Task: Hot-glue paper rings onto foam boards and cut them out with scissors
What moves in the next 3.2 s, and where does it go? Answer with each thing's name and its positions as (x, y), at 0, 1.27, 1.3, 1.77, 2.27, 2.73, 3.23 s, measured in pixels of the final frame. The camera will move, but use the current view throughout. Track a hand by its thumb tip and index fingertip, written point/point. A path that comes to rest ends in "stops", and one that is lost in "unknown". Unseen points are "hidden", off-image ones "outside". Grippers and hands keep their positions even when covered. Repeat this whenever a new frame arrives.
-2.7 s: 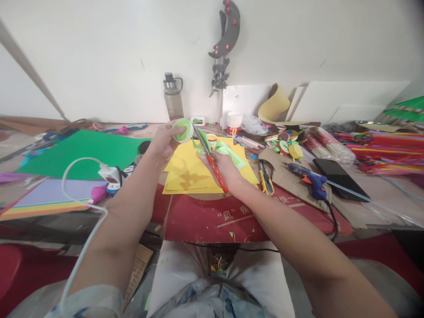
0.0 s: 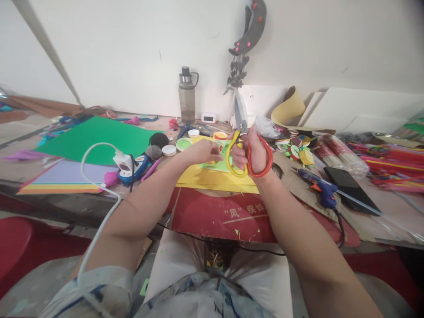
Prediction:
red and yellow handled scissors: (246, 140) (257, 139) (257, 139) (244, 142) (252, 143) (250, 140) (240, 143)
light green foam scrap: (220, 161) (218, 135) (222, 138) (243, 267) hidden hidden hidden
green foam piece with red paper ring: hidden (213, 180) (213, 180) (213, 180) (213, 180) (212, 170) (221, 146)
left hand: (222, 161)/(216, 159) (223, 128)/(213, 150) (224, 138)/(214, 155) (234, 269)/(240, 264) (216, 169)/(215, 165) (211, 161)/(209, 162) (215, 141)/(215, 140)
right hand: (250, 113)/(227, 135) (267, 111)/(247, 131) (266, 112)/(247, 131) (247, 120)/(236, 139) (248, 121)/(242, 137) (233, 136)/(239, 142) (222, 142)/(232, 139)

